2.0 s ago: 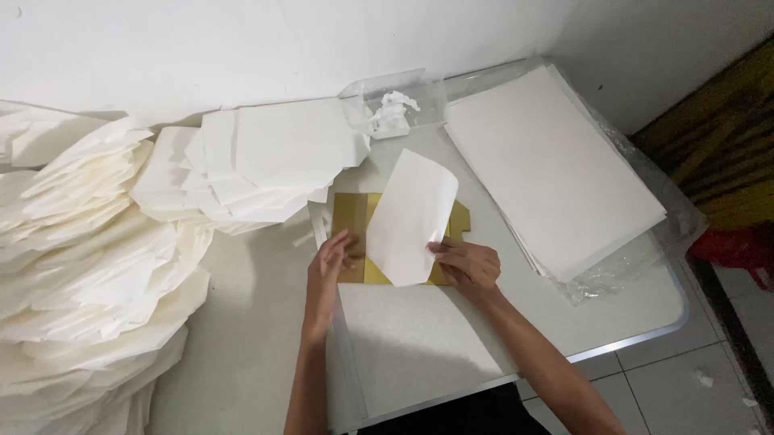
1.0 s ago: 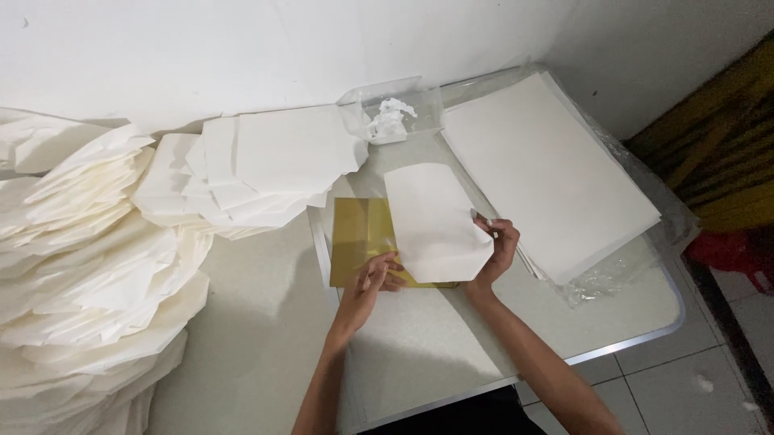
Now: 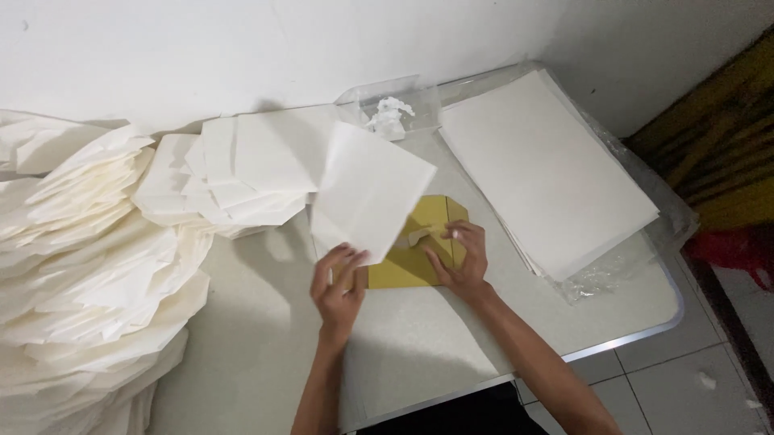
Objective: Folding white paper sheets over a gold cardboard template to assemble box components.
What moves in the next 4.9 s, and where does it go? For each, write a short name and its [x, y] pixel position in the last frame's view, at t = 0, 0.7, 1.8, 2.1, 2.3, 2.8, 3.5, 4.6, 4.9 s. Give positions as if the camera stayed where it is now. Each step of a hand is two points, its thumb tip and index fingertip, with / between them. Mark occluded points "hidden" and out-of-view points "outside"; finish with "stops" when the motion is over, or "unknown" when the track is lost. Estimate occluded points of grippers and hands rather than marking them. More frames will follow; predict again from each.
white folded paper envelope: [369, 193] [389, 217] [389, 218] [381, 221] [383, 220] [379, 226] [394, 220] [369, 222] [364, 219]
left hand: [359, 259]/[366, 255] [390, 271]/[397, 262] [394, 272]/[393, 269] [376, 271]/[377, 269] [384, 274]/[385, 268] [388, 267]/[391, 264] [386, 270]/[390, 271] [349, 263]/[355, 263] [341, 262]/[348, 262]
right hand: [424, 246]/[453, 227] [402, 263]/[395, 254] [404, 264]/[404, 244] [425, 236]/[416, 221] [421, 246]/[413, 227] [401, 263]/[400, 248] [396, 259]/[389, 252] [422, 238]/[429, 212] [436, 222]/[440, 212]

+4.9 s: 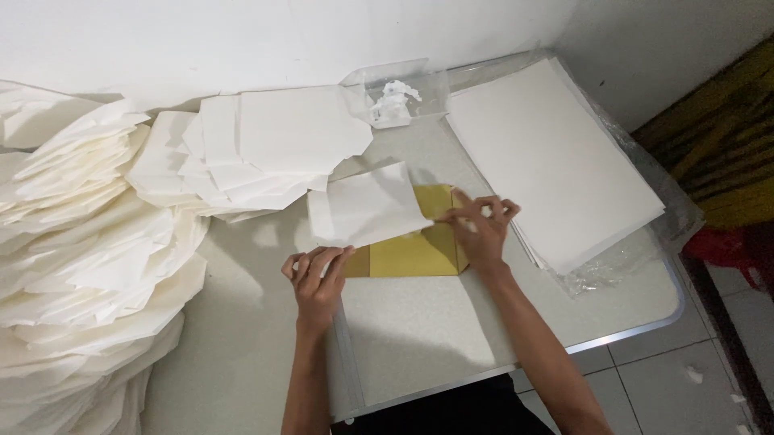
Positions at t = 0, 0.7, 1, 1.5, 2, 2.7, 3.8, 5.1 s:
white folded paper envelope: [368, 208] [387, 222] [415, 250] [437, 243] [435, 246] [434, 248] [419, 245] [410, 294]
left hand: [343, 251]/[351, 251] [376, 249]/[368, 230] [387, 251]/[387, 239] [388, 251]/[387, 253] [387, 249]/[385, 253] [385, 251]/[384, 254] [360, 235]/[350, 227] [388, 231]/[389, 237]
right hand: [441, 212]/[446, 203] [436, 223]/[432, 204] [424, 235]/[413, 221] [394, 248]/[378, 227] [421, 197]/[409, 171] [425, 195]/[410, 178] [430, 197]/[436, 163] [398, 237]/[395, 193]

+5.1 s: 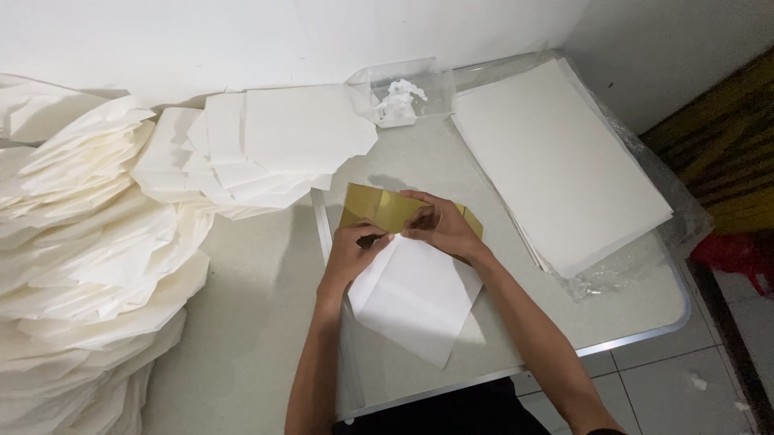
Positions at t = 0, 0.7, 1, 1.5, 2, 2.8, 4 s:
left hand: [393, 231]/[394, 238] [388, 232]/[387, 231] [400, 242]/[394, 230] [395, 232]/[388, 235] [391, 231]/[389, 231] [387, 242]/[382, 243] [400, 245]/[391, 221]

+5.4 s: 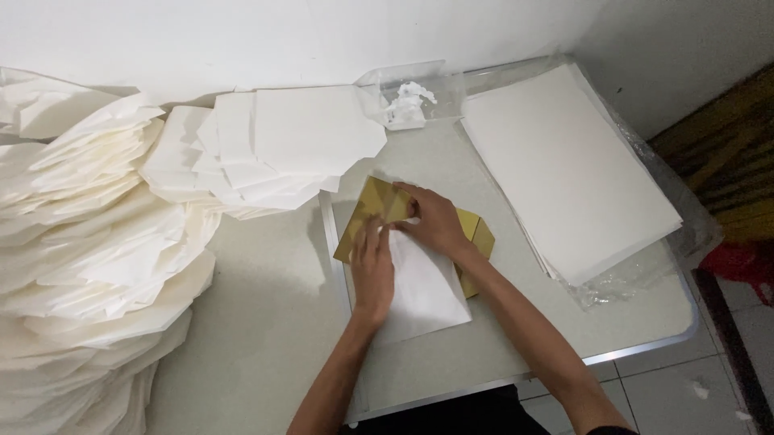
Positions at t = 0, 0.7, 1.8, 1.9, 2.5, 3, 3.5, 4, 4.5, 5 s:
right hand: [393, 227]/[395, 185] [421, 212]/[420, 174] [416, 220]/[416, 170] [410, 216]/[415, 169] [404, 218]/[412, 173] [391, 234]/[404, 179] [394, 221]/[408, 172] [414, 214]/[421, 159] [396, 233]/[415, 165] [401, 228]/[413, 165]

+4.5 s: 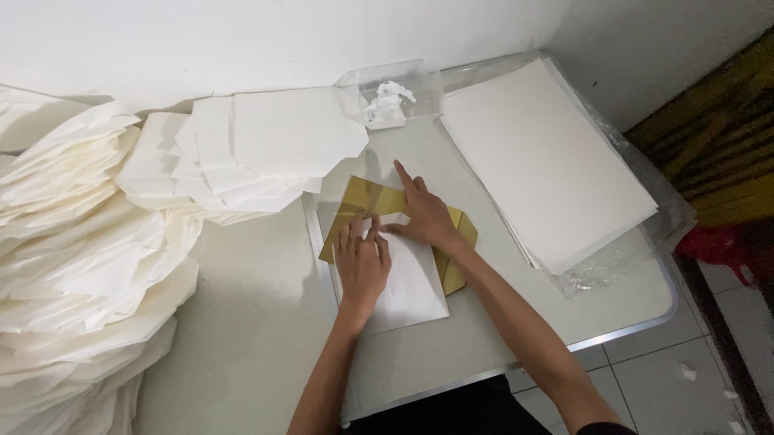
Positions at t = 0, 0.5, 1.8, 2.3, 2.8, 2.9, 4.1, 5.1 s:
white folded paper envelope: [391, 273] [392, 273] [391, 274] [392, 278] [396, 288] [394, 288] [396, 284] [405, 286]
left hand: [374, 235]/[377, 218] [375, 238]/[378, 220] [358, 227]/[371, 216] [363, 228]/[366, 215] [387, 230]/[362, 204] [391, 229]/[361, 202] [364, 222]/[369, 212] [389, 233]/[382, 224]
right hand: [381, 231]/[396, 163] [386, 227]/[395, 163] [419, 223]/[396, 179] [380, 214]/[386, 176] [394, 231]/[385, 202] [396, 234]/[390, 200] [385, 216]/[387, 183] [405, 233]/[400, 200]

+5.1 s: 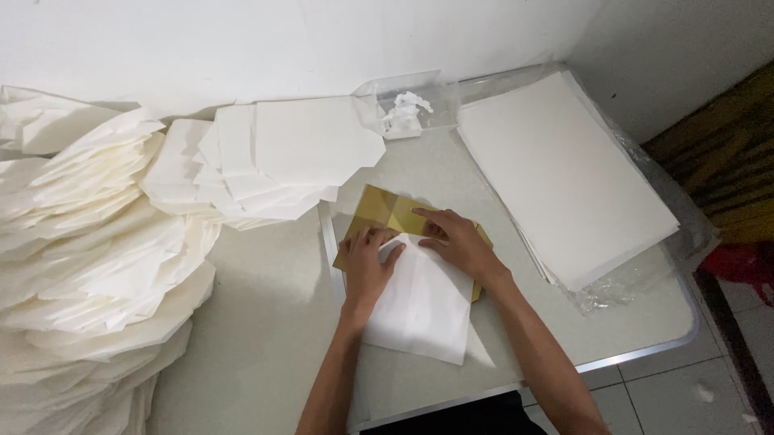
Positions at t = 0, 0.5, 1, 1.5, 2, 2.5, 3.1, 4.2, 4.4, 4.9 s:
white folded paper envelope: [417, 297] [421, 301] [419, 313] [421, 318] [425, 316] [413, 312] [408, 304] [390, 288] [384, 285] [377, 289]
left hand: [403, 243]/[396, 234] [397, 241]/[387, 228] [405, 251]/[401, 260] [408, 253]/[404, 268] [401, 255]/[392, 268] [427, 259]/[404, 269] [386, 237]/[393, 218] [357, 200]/[366, 192] [365, 192]/[373, 183] [374, 198]/[379, 183]
right hand: [419, 244]/[415, 211] [416, 250]/[417, 207] [417, 252]/[415, 215] [408, 264]/[405, 221] [415, 263]/[413, 219] [413, 259]/[411, 215] [427, 248]/[415, 224] [419, 244]/[396, 223] [413, 245]/[406, 221] [399, 237]/[389, 207]

